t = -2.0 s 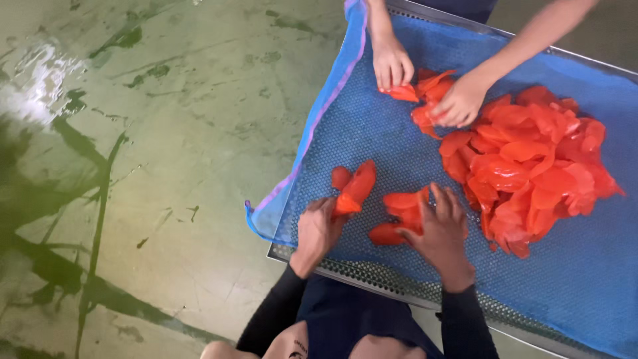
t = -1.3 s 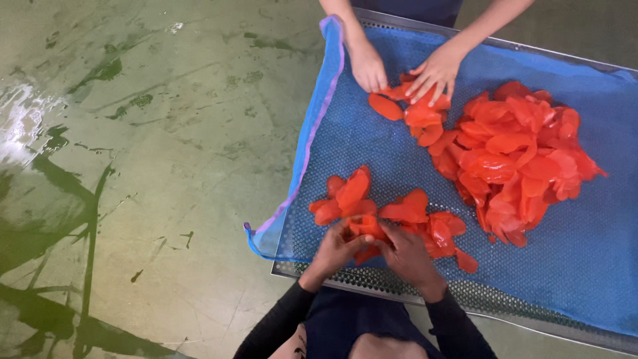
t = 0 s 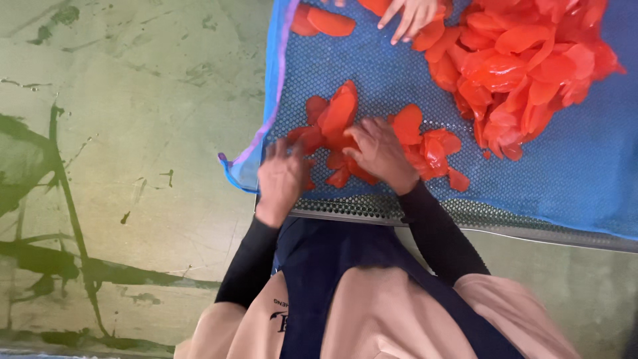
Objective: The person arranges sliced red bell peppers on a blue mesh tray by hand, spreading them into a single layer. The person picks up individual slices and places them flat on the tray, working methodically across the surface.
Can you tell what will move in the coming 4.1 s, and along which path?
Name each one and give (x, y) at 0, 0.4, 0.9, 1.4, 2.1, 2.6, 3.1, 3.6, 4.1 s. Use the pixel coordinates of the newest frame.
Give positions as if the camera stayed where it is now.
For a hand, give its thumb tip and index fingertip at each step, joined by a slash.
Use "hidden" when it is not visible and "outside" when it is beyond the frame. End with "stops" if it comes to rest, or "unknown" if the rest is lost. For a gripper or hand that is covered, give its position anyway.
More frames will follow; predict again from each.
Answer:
small red pepper slice: (305, 177) (299, 180) (299, 180) (300, 177) (287, 175) (287, 175) (287, 175) hidden hidden
oval red pepper slice: (302, 139) (295, 132) (299, 137) (292, 154) (282, 149) stops
glossy red pepper slice: hidden hidden hidden (316, 148) (287, 123) stops
long red pepper slice: (340, 112) (340, 112) (340, 112) (334, 120) (339, 126) (324, 126) (301, 131) (305, 103) (336, 91)
left hand: (314, 163)/(301, 142) (299, 146)/(290, 127) (307, 145)/(301, 125) (297, 165)/(290, 153) (345, 142)/(332, 119) (354, 146)/(330, 125) (327, 150)/(308, 134) (299, 115)/(301, 102) (345, 109)/(335, 91)
right hand: (342, 151)/(345, 129) (339, 149)/(343, 143) (305, 158)/(313, 130) (350, 130)/(331, 101) (337, 155)/(345, 126) (341, 151)/(340, 133) (347, 121)/(355, 114) (321, 139)/(326, 101) (339, 114)/(340, 108)

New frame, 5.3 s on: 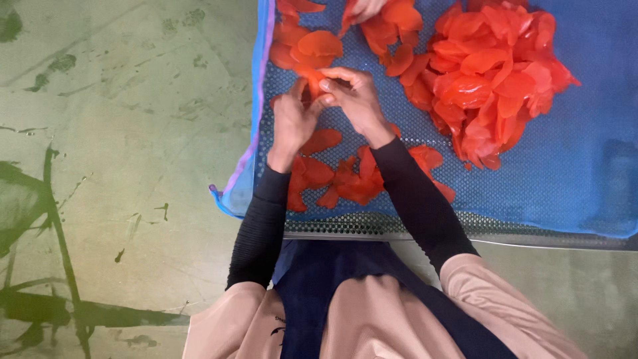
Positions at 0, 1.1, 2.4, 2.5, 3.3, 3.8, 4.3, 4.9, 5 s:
long red pepper slice: (312, 81) (294, 99) (287, 106) stops
narrow red pepper slice: hidden (324, 98) (324, 110) (325, 80) (308, 69) stops
orange-red pepper slice: hidden hidden (359, 127) (358, 119) (356, 86) (329, 81) stops
oval orange-red pepper slice: hidden hidden hidden hidden (301, 122) (330, 126) (336, 88) (343, 100) (343, 100)
orange-red pepper slice: hidden hidden hidden hidden hidden hidden (304, 119) (323, 133) (330, 130)
left hand: (333, 94)/(313, 89) (295, 109)/(290, 84) (316, 115)/(324, 128) (322, 85)/(326, 86) (305, 120)/(306, 115) (337, 137)/(333, 130) (324, 115)/(311, 110) (325, 134)/(325, 119) (333, 135)/(326, 116)
right hand: (321, 82)/(319, 69) (331, 98)/(332, 97) (377, 110)/(374, 114) (373, 102)/(368, 106) (358, 91)/(350, 73) (332, 142)/(330, 118) (351, 103)/(345, 86) (344, 143)/(337, 123) (335, 160)/(342, 122)

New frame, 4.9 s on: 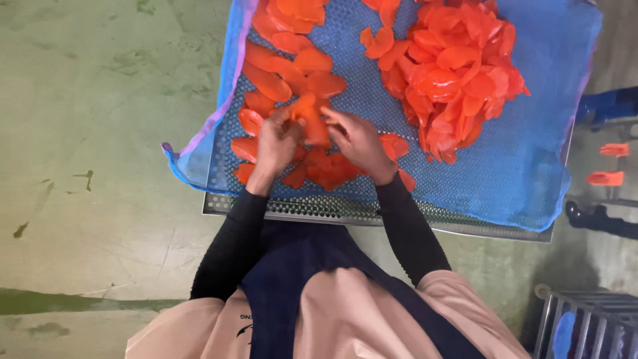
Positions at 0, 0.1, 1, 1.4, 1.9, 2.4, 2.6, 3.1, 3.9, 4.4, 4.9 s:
orange-red pepper slice: (310, 118) (316, 115) (289, 113) (291, 120) stops
thin red pepper slice: hidden hidden (328, 168) (349, 172) (337, 171) (306, 170) (305, 172) (310, 173) hidden hidden hidden
red pepper slice: hidden hidden hidden (379, 152) (370, 139) (361, 126) (316, 139) (328, 146) (333, 143) stops
red pepper slice: hidden hidden hidden hidden (386, 142) (386, 142) (386, 142) (401, 149) (345, 159) (348, 168) (341, 178)
left hand: (307, 118)/(308, 101) (316, 121)/(309, 99) (307, 138)/(297, 121) (333, 184)/(328, 167) (322, 177)/(322, 169) (303, 167)/(298, 155) (286, 170)/(282, 162) (322, 142)/(317, 138) (347, 170)/(336, 173) (348, 187)/(335, 165) (329, 184)/(318, 173)
right hand: (326, 131)/(321, 109) (315, 149)/(326, 108) (339, 177)/(347, 122) (386, 171)/(389, 141) (338, 178)/(337, 163) (355, 136)/(370, 116) (323, 169)/(322, 154) (393, 154)/(399, 144) (339, 178)/(348, 155) (341, 176)/(337, 165) (343, 173)/(345, 170)

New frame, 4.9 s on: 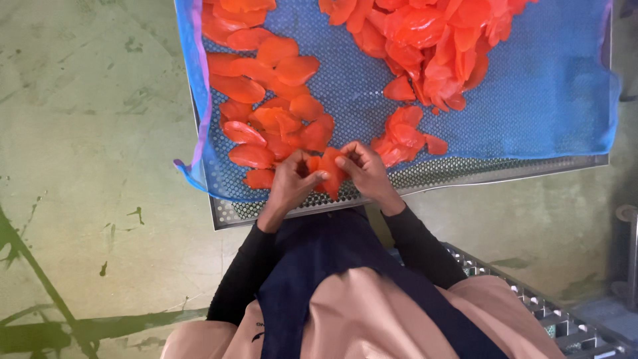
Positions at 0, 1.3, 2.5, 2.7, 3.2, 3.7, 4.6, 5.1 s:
red pepper slice: (328, 170) (365, 130) (388, 124) (388, 124) (388, 124) hidden hidden hidden
stuck-together red pepper slices: (404, 140) (414, 128) (461, 104) (472, 119) (414, 133) (383, 150) (354, 153) (377, 125)
left hand: (327, 174)/(314, 166) (386, 166)/(391, 117) (393, 157)/(396, 136) (375, 160)/(368, 139) (412, 144)/(407, 147) (377, 154)/(368, 152) (348, 146)/(340, 154) (392, 134)/(386, 140)
right hand: (336, 160)/(339, 156) (403, 166)/(410, 111) (440, 135)/(447, 95) (461, 134)/(470, 106) (422, 156)/(426, 116) (417, 143)/(401, 132) (397, 148)/(390, 135) (377, 158)/(383, 123)

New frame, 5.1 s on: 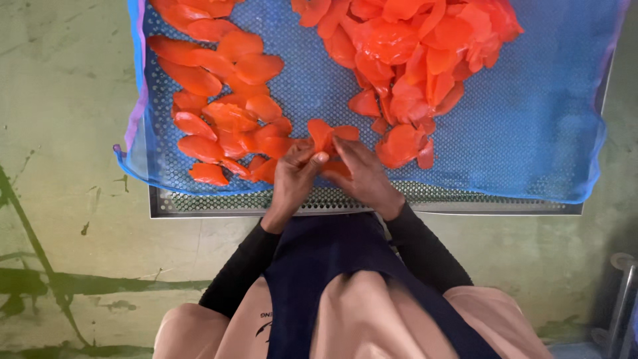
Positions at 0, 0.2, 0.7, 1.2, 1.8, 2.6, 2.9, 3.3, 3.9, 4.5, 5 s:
stuck-together red pepper slices: (323, 139) (327, 141) (338, 137) (337, 136) (337, 136) hidden hidden hidden hidden hidden hidden
round red pepper slice: hidden hidden (369, 101) (369, 98) (369, 93) (332, 99) (343, 107) (317, 115) (292, 113) (259, 118) (267, 105)
left hand: (331, 151)/(328, 155) (331, 158)/(328, 161) (333, 137)/(333, 124) (335, 98)/(326, 94) (308, 112)/(302, 108) (347, 116)/(328, 89) (318, 126)/(317, 115) (319, 151)/(318, 134) (295, 126)/(299, 119) (257, 116)/(265, 119) (282, 120)/(280, 109)
right hand: (320, 171)/(329, 137) (327, 168)/(335, 137) (401, 171)/(391, 137) (419, 131)/(421, 134) (373, 104)/(375, 87) (343, 108)/(341, 99) (361, 102)/(362, 100) (321, 135)/(318, 114) (303, 131)/(297, 105) (283, 137)/(278, 107) (276, 123)/(266, 110)

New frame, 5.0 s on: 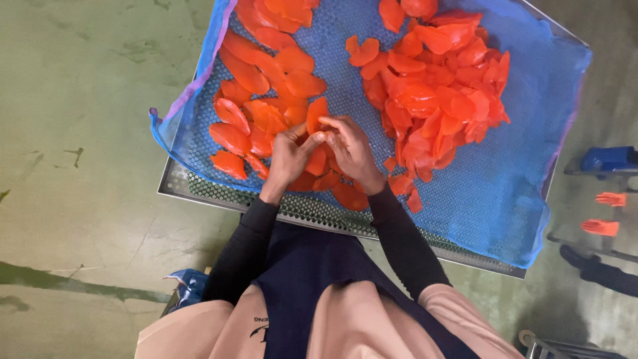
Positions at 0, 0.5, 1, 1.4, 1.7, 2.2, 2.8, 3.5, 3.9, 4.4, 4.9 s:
round red pepper slice: (317, 116) (316, 121) (312, 118) (328, 126) (341, 100) (342, 77) (333, 84) stops
thin orange-red pepper slice: hidden hidden hidden (308, 130) (279, 116) (293, 93) (321, 113) (308, 104) (318, 100) (321, 110) (328, 94)
left hand: (330, 132)/(328, 122) (320, 133)/(316, 128) (314, 135)/(317, 142) (316, 135)/(318, 130) (291, 124)/(292, 120) (300, 117)/(298, 84) (314, 105)/(312, 105) (314, 112)/(296, 97) (309, 100)/(310, 101) (333, 101)/(322, 92) (315, 90)/(317, 80)
right hand: (326, 132)/(320, 118) (319, 132)/(319, 120) (314, 136)/(317, 117) (338, 128)/(338, 120) (344, 107)/(339, 94) (346, 102)/(353, 74) (331, 108)/(322, 94) (307, 111)/(318, 102) (324, 113)/(333, 109) (329, 123)/(328, 112) (344, 97)/(344, 90)

